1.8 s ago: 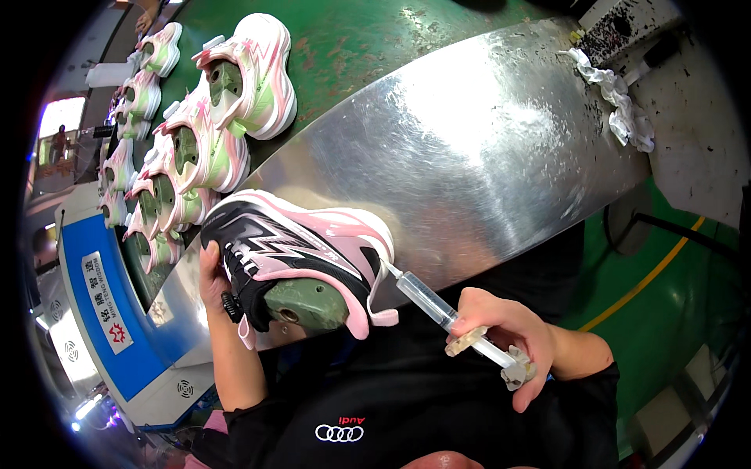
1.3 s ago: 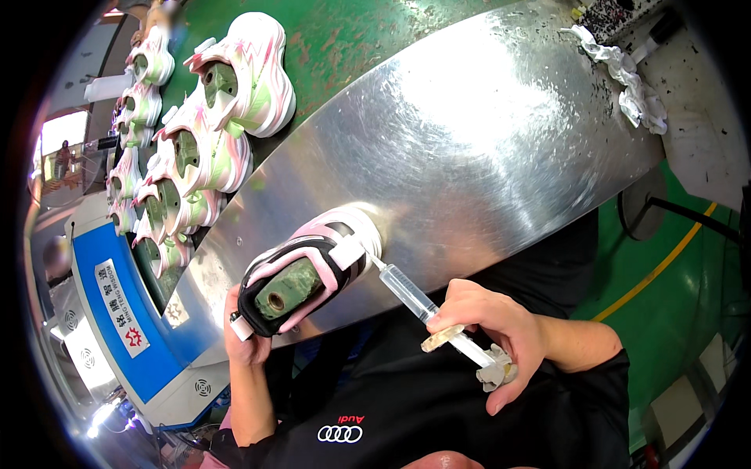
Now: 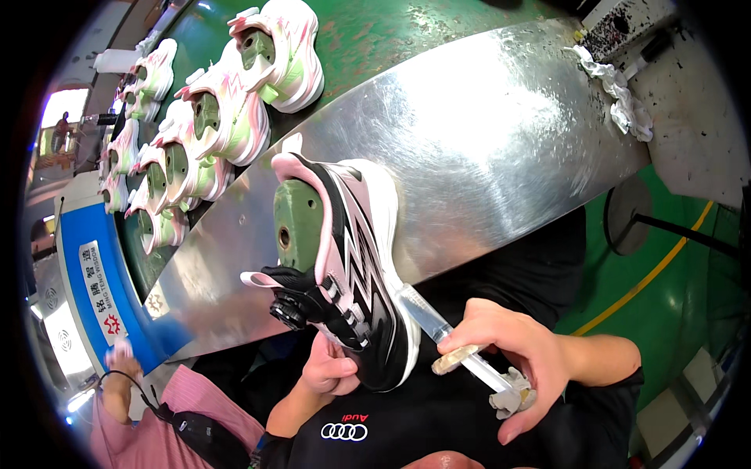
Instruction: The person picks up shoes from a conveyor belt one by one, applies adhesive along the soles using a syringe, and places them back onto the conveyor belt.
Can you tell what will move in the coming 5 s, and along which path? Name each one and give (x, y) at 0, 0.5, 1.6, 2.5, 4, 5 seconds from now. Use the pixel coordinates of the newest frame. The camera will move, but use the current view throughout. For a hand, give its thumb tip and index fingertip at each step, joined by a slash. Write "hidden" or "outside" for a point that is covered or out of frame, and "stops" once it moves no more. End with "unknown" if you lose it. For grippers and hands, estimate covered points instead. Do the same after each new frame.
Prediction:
black and pink sneaker: (346, 270) (365, 264) (395, 224) (386, 213) outside outside
clear glue syringe: (455, 345) (527, 405) (532, 357) (520, 342) (562, 238) (539, 228)
white, pink and green sneaker: (279, 54) (279, 54) (279, 54) (279, 54) (285, 35) (323, 239)
left hand: (351, 368)/(359, 304) (412, 345)/(441, 302) (464, 271)/(487, 225) (452, 267)/(485, 226) (310, 56)/(244, 40) (257, 169)/(268, 178)
right hand: (492, 439)/(449, 351) outside/(522, 419) (500, 437)/(511, 389) (488, 405)/(499, 374) (521, 322)/(558, 245) (515, 296)/(531, 199)

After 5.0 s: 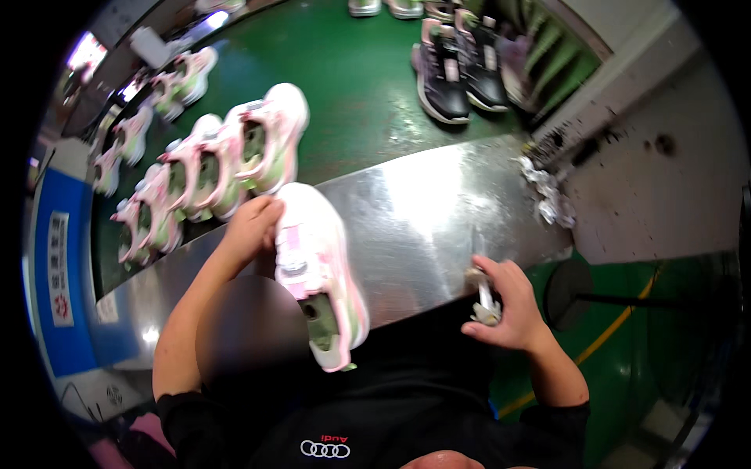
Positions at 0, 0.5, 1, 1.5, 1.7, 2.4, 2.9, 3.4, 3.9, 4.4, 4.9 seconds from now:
clear glue syringe: (481, 279) (494, 276) (382, 315) (366, 309) (381, 309) (402, 302) (400, 325) (406, 355) (417, 364) (412, 351) (387, 340)
white, pink and green sneaker: (319, 272) (273, 275) (240, 303) (237, 303) (235, 299) (257, 266) (271, 263) (279, 258) (295, 266) (286, 287) (276, 299)
left hand: (279, 203)/(282, 214) (273, 245)/(288, 193) (288, 309)/(280, 228) (290, 314)/(282, 234) (284, 306)/(278, 229) (249, 254)/(283, 209) (234, 234)/(276, 205) (229, 222)/(276, 200) (228, 217)/(265, 200) (207, 240)/(239, 233) (200, 298)/(214, 290)
right hand: (462, 327)/(477, 260) (570, 386)/(498, 261) (571, 394)/(389, 310) (549, 404)/(374, 304) (560, 404)/(377, 309) (519, 388)/(405, 298) (489, 409)/(397, 323) (477, 436)/(403, 358) (483, 436)/(417, 366) (471, 420)/(411, 351) (424, 417)/(384, 340)

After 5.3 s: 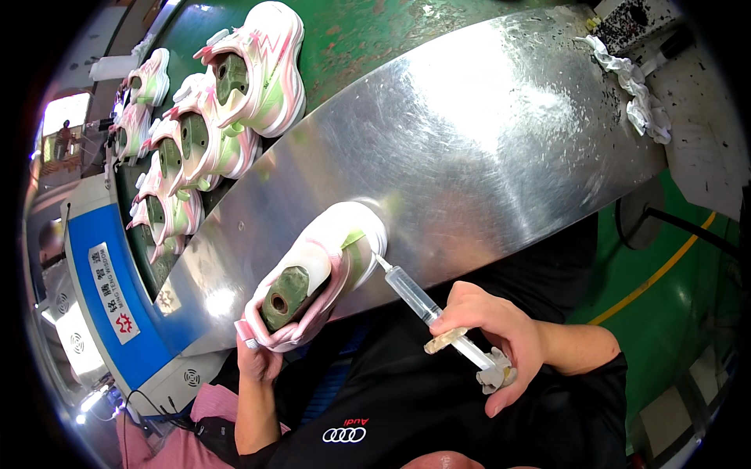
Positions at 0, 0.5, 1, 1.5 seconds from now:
clear glue syringe: (438, 320) (435, 339) (447, 387) (507, 447)
white, pink and green sneaker: (315, 277) (331, 279) (340, 267) (356, 259)
left hand: (246, 321)/(259, 296) (303, 363)/(306, 302) (354, 367)/(372, 296) (410, 360)/(448, 290)
right hand: (480, 414)/(433, 327) (468, 433)/(424, 347) outside/(431, 390) outside/(490, 465)

